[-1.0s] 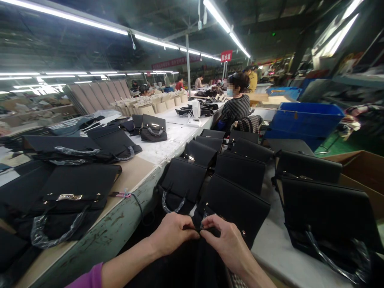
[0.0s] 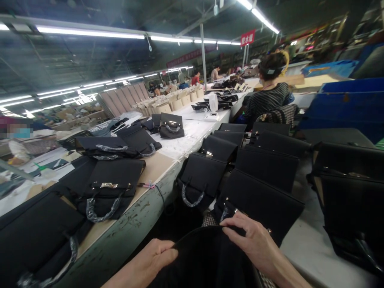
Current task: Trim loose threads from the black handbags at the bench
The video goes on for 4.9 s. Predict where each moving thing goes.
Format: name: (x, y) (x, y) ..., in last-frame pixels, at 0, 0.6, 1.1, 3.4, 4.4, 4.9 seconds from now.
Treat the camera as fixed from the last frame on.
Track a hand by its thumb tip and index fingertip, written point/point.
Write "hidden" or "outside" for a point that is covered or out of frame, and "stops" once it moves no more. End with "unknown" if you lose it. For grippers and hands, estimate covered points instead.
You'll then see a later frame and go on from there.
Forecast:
black handbag: (204, 260) (204, 260) (193, 258) outside outside outside

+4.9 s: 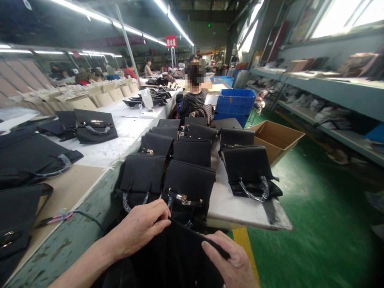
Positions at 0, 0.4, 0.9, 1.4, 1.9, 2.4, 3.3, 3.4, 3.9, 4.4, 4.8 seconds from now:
black handbag: (179, 258) (177, 256) (178, 259) (184, 262) (186, 256) (182, 254) (180, 246) (180, 246) (179, 250) (161, 244) (159, 243)
left hand: (169, 220)/(167, 225) (169, 220)/(166, 224) (165, 244)/(159, 251) (160, 258)/(160, 267) (170, 247)/(166, 250) (171, 223)/(166, 230) (171, 216)/(168, 222) (172, 215)/(168, 222) (173, 216)/(170, 223) (165, 219)/(162, 223) (159, 216)/(155, 221)
right hand: (205, 243)/(200, 244) (205, 240)/(201, 243) (209, 244)/(209, 240) (211, 243)/(212, 236) (213, 240)/(215, 245) (212, 235)/(215, 244) (212, 235)/(215, 243) (212, 235)/(215, 244) (202, 231)/(198, 232) (180, 218)/(178, 225) (180, 221)/(176, 228)

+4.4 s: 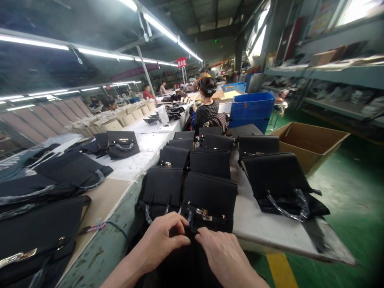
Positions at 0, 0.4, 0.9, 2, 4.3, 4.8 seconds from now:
black handbag: (185, 264) (182, 262) (184, 262) (170, 272) hidden hidden
left hand: (187, 237)/(184, 241) (181, 233)/(177, 239) (181, 232)/(179, 237) (159, 257)/(172, 249) unknown
right hand: (202, 237)/(201, 244) (203, 240)/(199, 247) (202, 241)/(198, 245) (188, 238)/(178, 245) unknown

